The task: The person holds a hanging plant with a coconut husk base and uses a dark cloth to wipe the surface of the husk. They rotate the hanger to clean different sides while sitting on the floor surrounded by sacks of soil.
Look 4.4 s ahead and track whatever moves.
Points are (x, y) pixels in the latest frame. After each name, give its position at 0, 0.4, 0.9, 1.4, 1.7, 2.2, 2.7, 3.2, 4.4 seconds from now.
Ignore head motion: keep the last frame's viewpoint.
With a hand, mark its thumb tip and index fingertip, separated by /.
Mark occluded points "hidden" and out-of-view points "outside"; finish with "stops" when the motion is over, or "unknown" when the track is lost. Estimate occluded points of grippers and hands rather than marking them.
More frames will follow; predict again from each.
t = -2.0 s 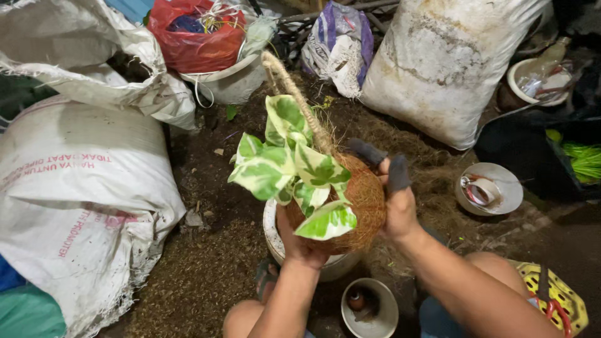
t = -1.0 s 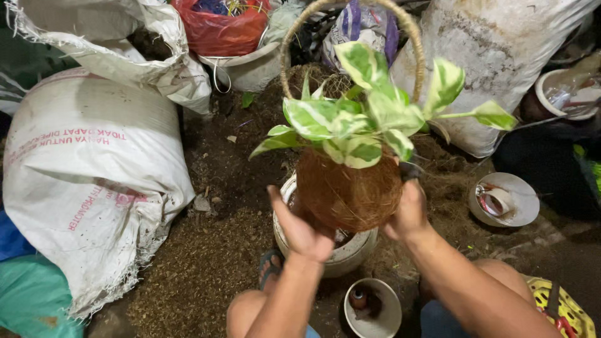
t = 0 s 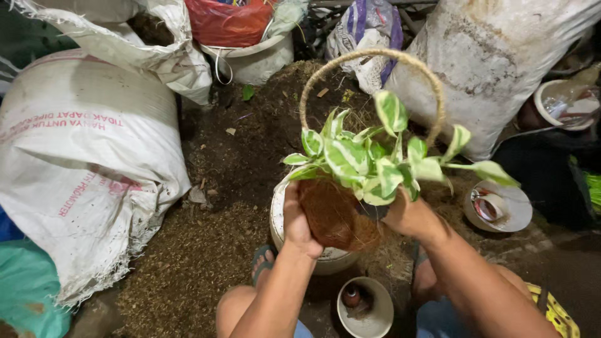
variegated plant in coconut husk ball with rope hoop: (346, 192) (338, 186) (340, 183) (367, 160) (369, 156) (339, 183) (343, 187) (351, 190) (339, 179)
left hand: (298, 178)/(325, 171) (291, 180)/(315, 170) (288, 191)/(313, 173) (309, 185)/(330, 174) (261, 166)/(300, 163) (281, 181)/(299, 167) (286, 171)/(318, 165) (294, 181)/(321, 171) (282, 185)/(314, 167)
right hand: (374, 201)/(370, 180) (352, 203)/(359, 173) (377, 200)/(375, 169) (413, 159)/(375, 151) (419, 162)/(378, 153) (399, 168)/(386, 150) (386, 216)/(376, 165) (404, 187)/(374, 163) (363, 191)/(369, 157)

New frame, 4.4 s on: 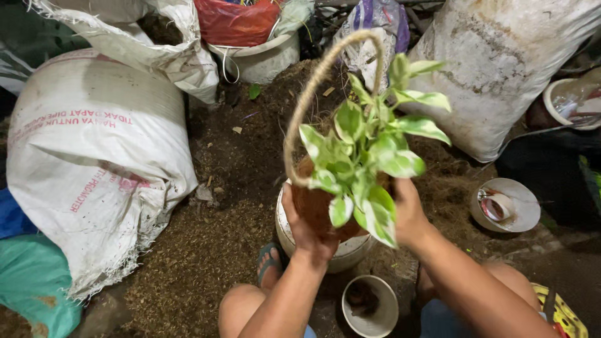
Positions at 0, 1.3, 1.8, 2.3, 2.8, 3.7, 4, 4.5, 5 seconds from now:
variegated plant in coconut husk ball with rope hoop: (343, 183) (367, 173) (352, 181) (356, 180) (365, 178) (375, 186) (381, 187) (350, 173) (352, 174)
left hand: (286, 188)/(318, 170) (310, 180)/(304, 153) (338, 200)/(300, 163) (284, 186)/(324, 164) (278, 185)/(308, 163) (297, 190)/(309, 159) (302, 194)/(311, 165) (285, 187)/(321, 167) (277, 184)/(323, 166)
right hand: (366, 194)/(372, 161) (392, 169)/(359, 167) (384, 172)/(362, 169) (394, 180)/(362, 172) (385, 177)/(368, 165) (405, 173)/(379, 167) (403, 170)/(376, 164) (403, 164)/(376, 156) (394, 184)/(373, 170)

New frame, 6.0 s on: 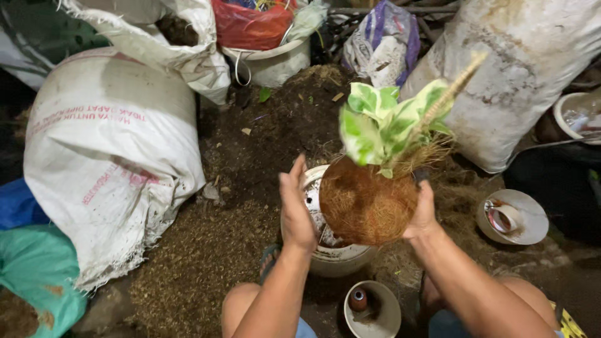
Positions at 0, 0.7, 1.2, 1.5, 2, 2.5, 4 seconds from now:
variegated plant in coconut husk ball with rope hoop: (374, 178) (369, 179) (365, 180) (364, 174) (366, 183) (367, 183) (363, 185)
left hand: (285, 175)/(300, 155) (305, 193)/(329, 166) (308, 181)/(337, 176) (285, 191)/(321, 174) (301, 188)/(346, 177) (292, 195)/(334, 185) (292, 190)/(322, 171)
right hand: (415, 165)/(373, 167) (421, 174)/(384, 163) (420, 177)/(390, 172) (407, 169)/(379, 162) (389, 201)/(384, 194) (380, 206)/(380, 195) (409, 192)/(397, 194)

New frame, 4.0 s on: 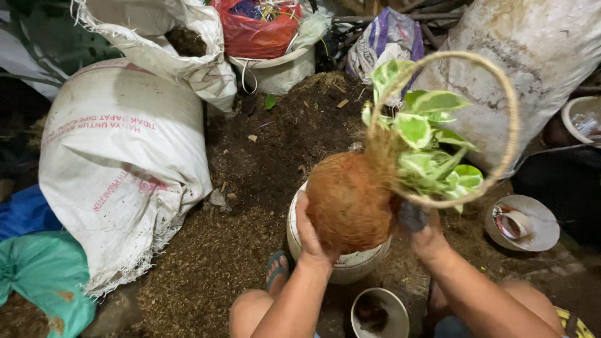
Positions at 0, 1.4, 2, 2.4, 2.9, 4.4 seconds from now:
variegated plant in coconut husk ball with rope hoop: (368, 188) (363, 200) (367, 182) (374, 194) (367, 203) (350, 202)
left hand: (299, 192)/(328, 173) (309, 186)/(333, 178) (307, 194)/(324, 182) (308, 186)/(319, 176) (329, 203)/(334, 176) (342, 213)/(333, 192)
right hand: (414, 196)/(402, 197) (405, 186)/(383, 176) (413, 192)/(391, 170) (400, 212)/(388, 191) (391, 225)/(384, 215) (395, 192)/(383, 172)

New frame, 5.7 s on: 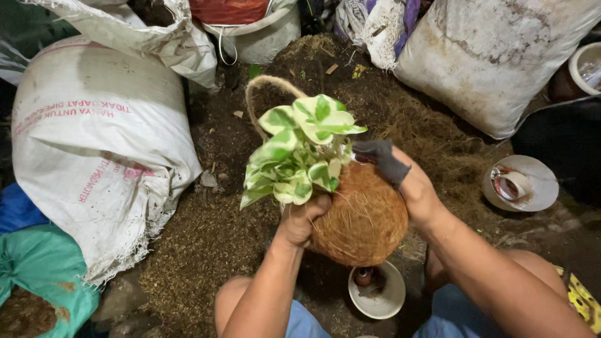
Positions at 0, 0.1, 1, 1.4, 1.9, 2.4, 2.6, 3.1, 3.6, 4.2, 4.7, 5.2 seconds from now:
variegated plant in coconut husk ball with rope hoop: (343, 192) (341, 194) (273, 177) (280, 176) (250, 178) (299, 190) (305, 203) (296, 186) (282, 177) (303, 179) (313, 192) (288, 177)
left hand: (329, 200)/(331, 178) (314, 204)/(319, 166) (236, 164)/(268, 147) (245, 162)/(273, 149) (214, 168)/(248, 153) (286, 196)/(285, 153) (279, 205)/(296, 158) (290, 188)/(292, 159) (236, 180)/(273, 154) (264, 189)/(301, 163) (275, 195)/(292, 159) (250, 198)/(273, 158)
right hand: (385, 162)/(360, 156) (400, 144)/(372, 142) (360, 184)/(354, 174) (338, 225)/(322, 214) (353, 259)/(345, 254) (394, 185)/(369, 173) (335, 156)/(328, 150) (375, 240)/(354, 236) (334, 214)/(324, 204) (335, 178)/(325, 172) (358, 118)/(346, 110) (394, 206)/(390, 203)

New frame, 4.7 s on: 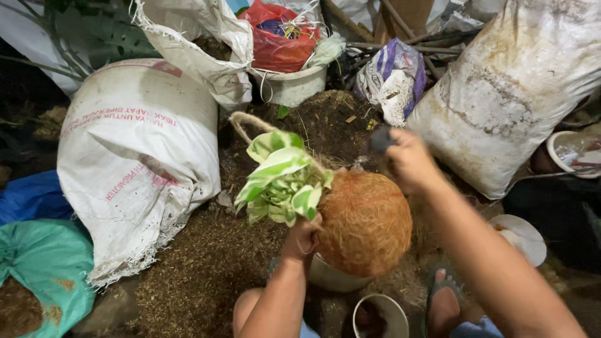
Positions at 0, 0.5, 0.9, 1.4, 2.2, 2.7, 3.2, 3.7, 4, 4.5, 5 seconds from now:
variegated plant in coconut husk ball with rope hoop: (343, 208) (323, 193) (321, 194) (348, 216) (345, 212) (329, 200) (345, 221) (332, 204) (335, 205) (344, 212) (340, 207)
left hand: (314, 204)/(324, 181) (293, 204)/(308, 178) (295, 201)/(312, 177) (327, 221)/(329, 189) (331, 211)/(342, 200) (308, 198)/(330, 182) (328, 220)/(345, 196) (330, 214)/(326, 182) (341, 213)/(323, 176) (356, 228)/(343, 186) (349, 220)/(339, 189)
right hand: (381, 155)/(372, 148) (415, 223)/(411, 221) (343, 281)/(334, 268) (381, 169)/(371, 163) (419, 190)/(414, 185) (343, 284)/(340, 271) (368, 181)/(360, 178) (424, 231)/(402, 219) (358, 205)/(353, 189) (393, 164)/(389, 163) (375, 296)/(371, 292)

